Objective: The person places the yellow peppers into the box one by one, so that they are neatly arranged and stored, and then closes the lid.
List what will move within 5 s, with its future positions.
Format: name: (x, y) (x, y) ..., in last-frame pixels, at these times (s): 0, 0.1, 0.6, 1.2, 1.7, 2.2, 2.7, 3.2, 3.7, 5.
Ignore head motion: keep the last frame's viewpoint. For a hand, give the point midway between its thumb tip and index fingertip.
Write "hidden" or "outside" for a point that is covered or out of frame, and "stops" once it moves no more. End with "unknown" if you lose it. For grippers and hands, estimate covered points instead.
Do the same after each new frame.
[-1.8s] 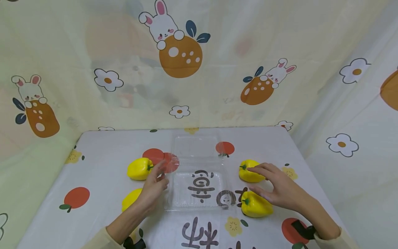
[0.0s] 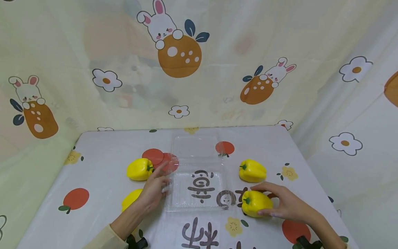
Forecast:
yellow bell pepper: (257, 204) (257, 204) (257, 204) (256, 204) (258, 200) (256, 196) (251, 194) (244, 192) (235, 191) (219, 191)
right hand: (259, 198) (258, 198) (259, 199) (258, 199) (259, 194) (258, 191) (252, 189) (246, 187) (237, 185) (222, 187)

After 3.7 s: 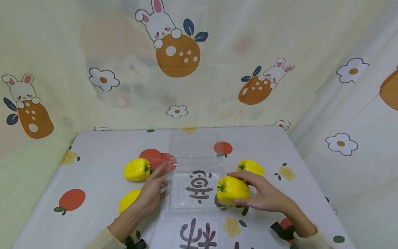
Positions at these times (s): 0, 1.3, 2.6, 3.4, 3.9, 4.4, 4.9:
yellow bell pepper: (233, 191) (217, 191) (213, 195) stops
right hand: (236, 186) (220, 187) (215, 192) (214, 190) (219, 184) (241, 168) (252, 163)

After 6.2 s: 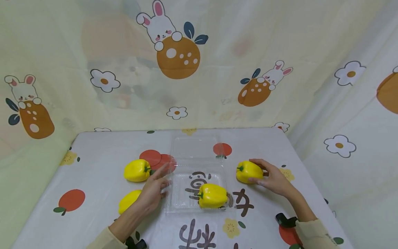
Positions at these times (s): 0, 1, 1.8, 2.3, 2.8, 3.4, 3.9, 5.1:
yellow bell pepper: (249, 172) (245, 171) (237, 172) (231, 173) (225, 174) (219, 171) (216, 171) (213, 173)
right hand: (254, 168) (248, 167) (240, 168) (234, 169) (229, 170) (223, 168) (220, 168) (217, 171)

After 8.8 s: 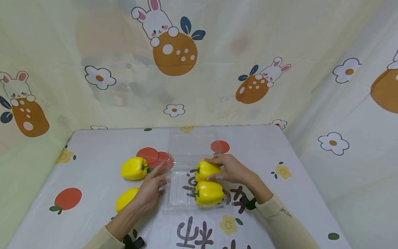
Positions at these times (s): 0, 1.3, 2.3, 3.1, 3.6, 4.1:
right hand: (212, 168) (212, 169) (215, 167) (227, 168) (229, 174) (227, 176)

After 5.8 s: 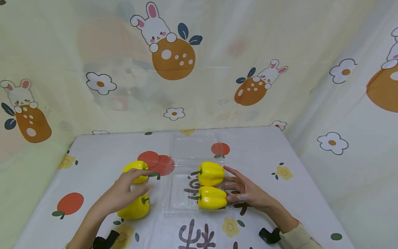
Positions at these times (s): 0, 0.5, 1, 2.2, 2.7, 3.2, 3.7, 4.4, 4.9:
yellow bell pepper: (134, 207) (134, 207) (132, 206) (133, 202) (135, 193) (146, 183) (161, 190) (178, 204) (179, 194)
left hand: (160, 177) (148, 191) (144, 199) (146, 195) (146, 186) (157, 178) (174, 181) (188, 184) (190, 185)

